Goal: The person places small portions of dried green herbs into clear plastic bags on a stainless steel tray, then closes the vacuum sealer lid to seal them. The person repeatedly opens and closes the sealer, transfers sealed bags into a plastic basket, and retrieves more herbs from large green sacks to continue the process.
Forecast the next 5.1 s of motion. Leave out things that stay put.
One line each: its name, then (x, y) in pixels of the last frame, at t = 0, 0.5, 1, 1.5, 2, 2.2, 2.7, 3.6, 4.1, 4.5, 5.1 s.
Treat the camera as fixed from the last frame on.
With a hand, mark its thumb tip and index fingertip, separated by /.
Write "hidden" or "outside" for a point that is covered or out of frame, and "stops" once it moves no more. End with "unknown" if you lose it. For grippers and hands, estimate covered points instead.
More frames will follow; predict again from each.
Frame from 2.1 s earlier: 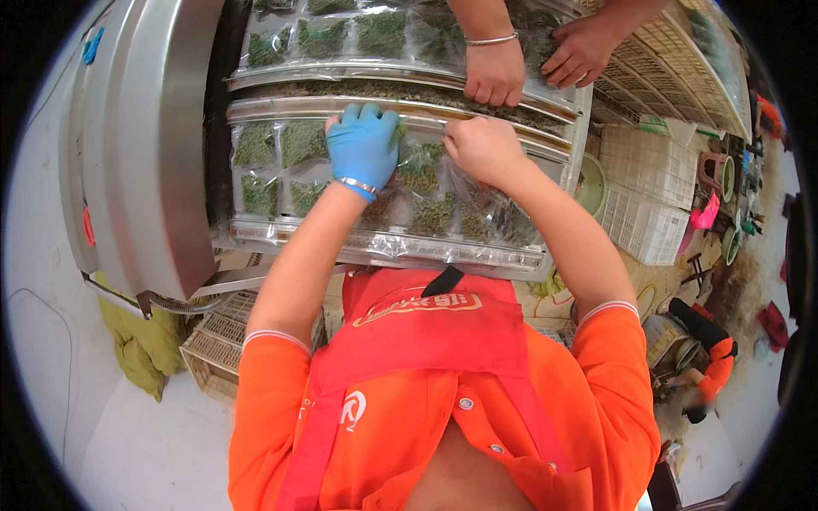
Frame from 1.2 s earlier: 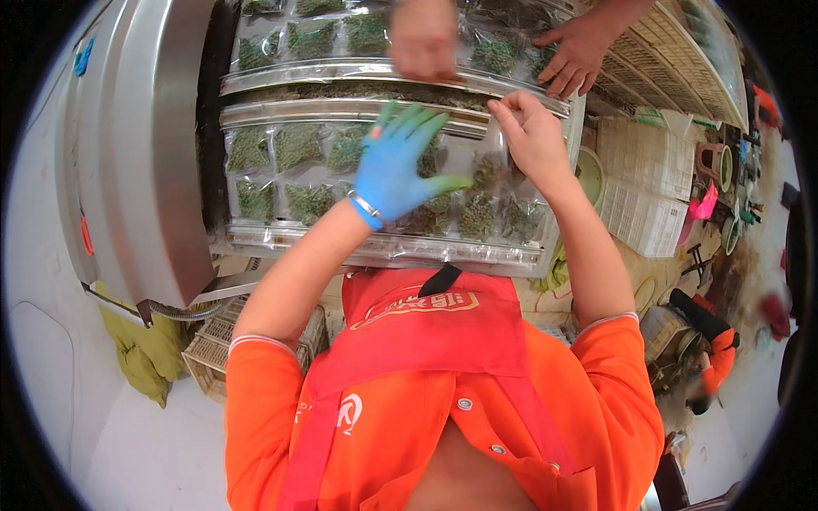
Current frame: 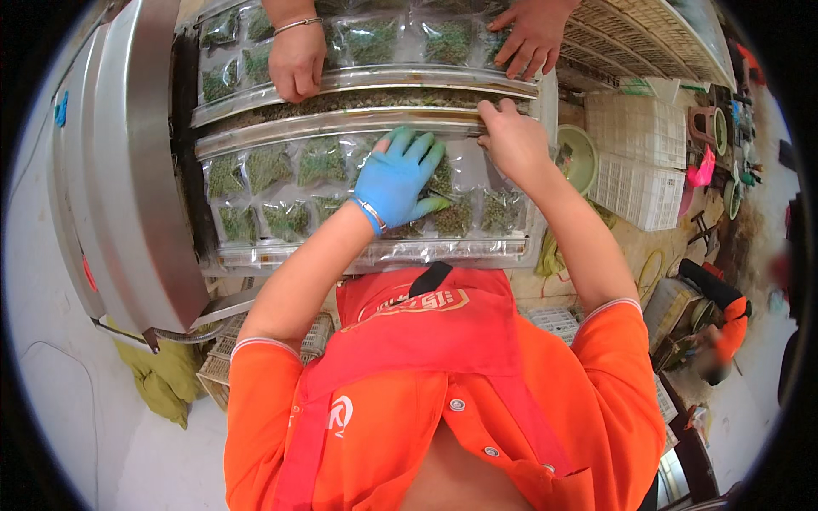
stainless steel vacuum sealer lid: (124, 175) (124, 175) (124, 175) (124, 175) (124, 175) (124, 175) (124, 175) (86, 212) (74, 252) (262, 142) (314, 129)
small clear bag of herbs: (441, 176) (451, 161) hidden hidden hidden hidden hidden hidden hidden hidden hidden
small clear bag of herbs: hidden hidden (497, 132) (503, 180) (505, 174) (505, 174) (462, 166) hidden hidden hidden hidden
left hand: (440, 193)/(444, 145) (448, 176)/(451, 138) (483, 119)/(481, 108) (466, 147)/(463, 141) (486, 198)/(496, 157) (485, 193)/(494, 156) (457, 206)/(454, 150) (124, 306)/(126, 307) (118, 358)/(118, 360) (253, 332)/(248, 331) (316, 316)/(314, 310)
right hand: (483, 137)/(488, 117) (456, 119)/(468, 107) (535, 101)/(530, 93) (513, 151)/(521, 149) (532, 134)/(530, 118) (518, 133)/(518, 123) (480, 183)/(483, 142) (160, 321)/(148, 307) (163, 395)/(156, 380) (374, 355)/(404, 339) (423, 306)/(435, 309)

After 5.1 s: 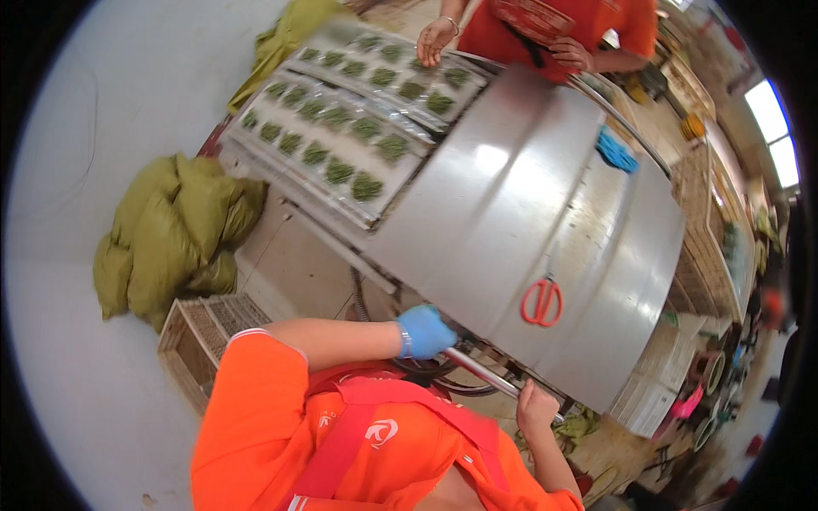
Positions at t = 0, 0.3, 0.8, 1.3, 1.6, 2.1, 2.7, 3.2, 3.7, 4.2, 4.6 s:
stainless steel vacuum sealer lid: (537, 230) (526, 199) stops
row of sealed herb bags: (304, 149) (304, 149) (298, 140) (280, 122) (245, 101) (250, 70) hidden hidden hidden hidden hidden
row of sealed herb bags: (330, 115) (330, 115) (330, 115) (330, 115) (330, 115) (325, 112) (345, 135) (280, 116) hidden hidden hidden
left hand: (438, 348)/(437, 343) (360, 282)/(362, 267) (290, 168)/(291, 143) (275, 141)/(269, 112) (237, 102)/(233, 90) (261, 113)/(272, 87) (312, 142)/(335, 118) (259, 125)/(272, 116) (266, 89)/(280, 86) (227, 194)/(226, 196) (216, 364)/(226, 389)
right hand: (524, 385)/(526, 393) (379, 310)/(372, 297) (380, 198)/(375, 169) (302, 173)/(306, 143) (250, 134)/(259, 114) (302, 108)/(315, 88) (383, 149)/(406, 135) (274, 135)/(285, 116) (241, 139)/(256, 123) (185, 269)/(192, 274) (204, 364)/(209, 370)

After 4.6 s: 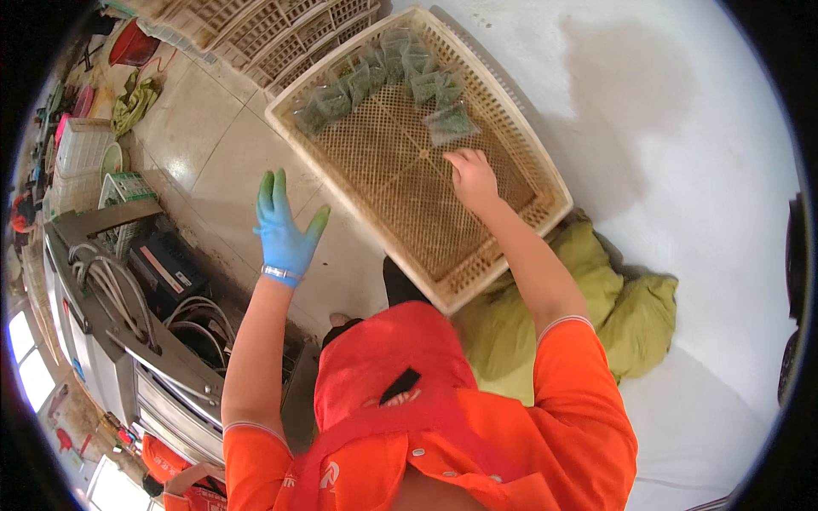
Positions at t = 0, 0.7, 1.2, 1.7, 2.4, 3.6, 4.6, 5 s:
bunch of clear herb bags: (390, 79) (380, 69) (383, 93) (426, 198) (182, 429) (194, 428) (178, 426) (178, 426)
green woven sack: (321, 472) (321, 472) (321, 472) (321, 472) (321, 472) (321, 472) (369, 478) (410, 468)
left hand: (321, 209)/(279, 170) (366, 89)/(310, 74) (379, 79)/(371, 63) (429, 202)/(431, 184) (176, 465)/(169, 467) (190, 475)/(192, 485) (424, 484)/(431, 482) (418, 492)/(428, 487)
right hand: (456, 170)/(447, 158) (400, 68)/(419, 29) (388, 73)/(385, 62) (457, 185)/(449, 173) (164, 458)/(162, 462) (201, 462)/(180, 469) (362, 507)/(352, 499) (388, 505)/(385, 495)

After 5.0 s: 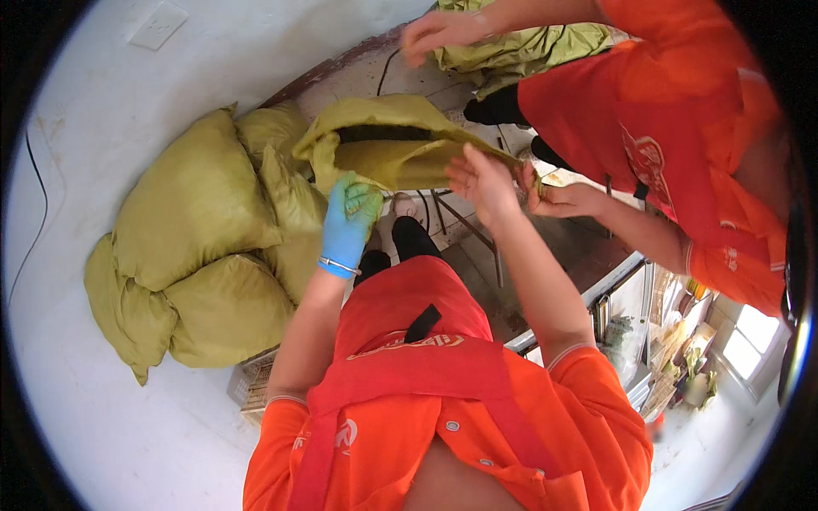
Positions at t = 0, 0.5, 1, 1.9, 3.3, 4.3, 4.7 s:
green woven sack: (396, 143) (393, 145) (399, 138) (371, 135) (349, 142) (354, 124) (344, 126)
left hand: (375, 199)/(357, 176) (312, 189)/(310, 197) (325, 199)/(315, 210) (234, 167)/(232, 153) (233, 189)/(248, 189) (329, 133)/(312, 85) (363, 148)/(349, 115)
right hand: (467, 146)/(462, 153) (442, 217)/(441, 215) (497, 168)/(533, 151) (353, 152)/(339, 107) (355, 132)/(370, 121) (383, 150)/(387, 135) (340, 147)/(338, 129)

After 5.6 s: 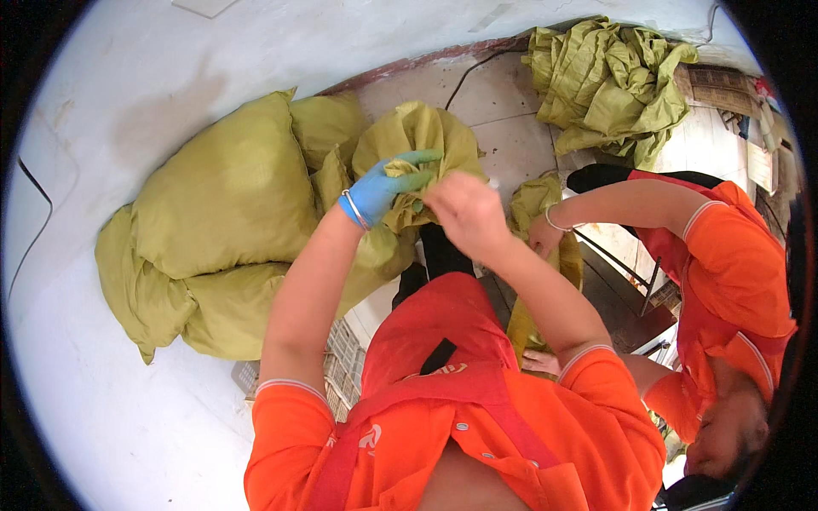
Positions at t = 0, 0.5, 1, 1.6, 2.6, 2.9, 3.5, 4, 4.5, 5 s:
green woven sack: (415, 156) (419, 159) (428, 151) (425, 159) (435, 158) (427, 150) stops
left hand: (426, 173)/(435, 160) (393, 188)/(405, 163) (420, 161)/(417, 146) (406, 181)/(394, 181) (410, 219)/(403, 222) (433, 176)/(435, 184) (454, 144)/(429, 121) (444, 156)/(441, 121) (434, 162)/(438, 149) (415, 165)/(418, 155)
right hand: (431, 198)/(434, 196) (411, 164)/(414, 177) (433, 140)/(423, 149) (402, 146)/(404, 150) (417, 101)/(413, 113) (460, 111)/(447, 118) (440, 127)/(439, 133) (441, 142)/(442, 143) (454, 166)/(450, 164) (429, 143)/(424, 155)

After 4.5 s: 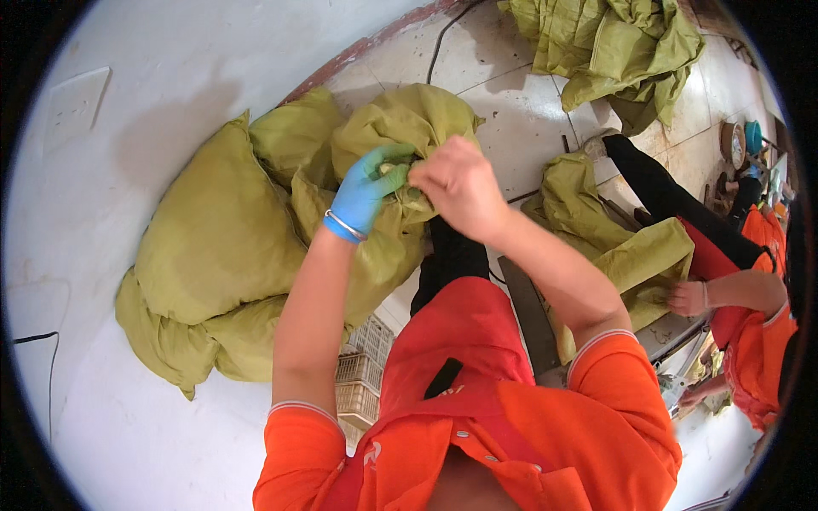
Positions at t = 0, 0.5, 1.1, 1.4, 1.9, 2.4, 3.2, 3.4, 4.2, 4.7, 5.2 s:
green woven sack: (404, 147) (404, 144) (416, 139) (417, 141) (422, 151) (418, 177) stops
small clear bag of herbs: hidden hidden hidden hidden hidden hidden (619, 419) (597, 421) (577, 398) (582, 406) (582, 406)
left hand: (403, 170)/(407, 150) (385, 174)/(386, 162) (394, 145)/(385, 131) (385, 151)/(375, 143) (366, 190)/(354, 187) (419, 367)/(423, 349) (591, 439)/(588, 429) (599, 415)/(589, 410) (564, 401)/(581, 385) (571, 404)/(585, 410) (566, 409)/(582, 411)
right hand: (425, 175)/(418, 175) (395, 144)/(397, 156) (393, 126)/(391, 139) (393, 131)/(394, 142) (362, 142)/(373, 140) (477, 394)/(476, 379) (609, 422)/(610, 425) (588, 432)/(593, 434) (571, 407)/(579, 405) (546, 427)/(549, 424) (560, 434)/(567, 434)

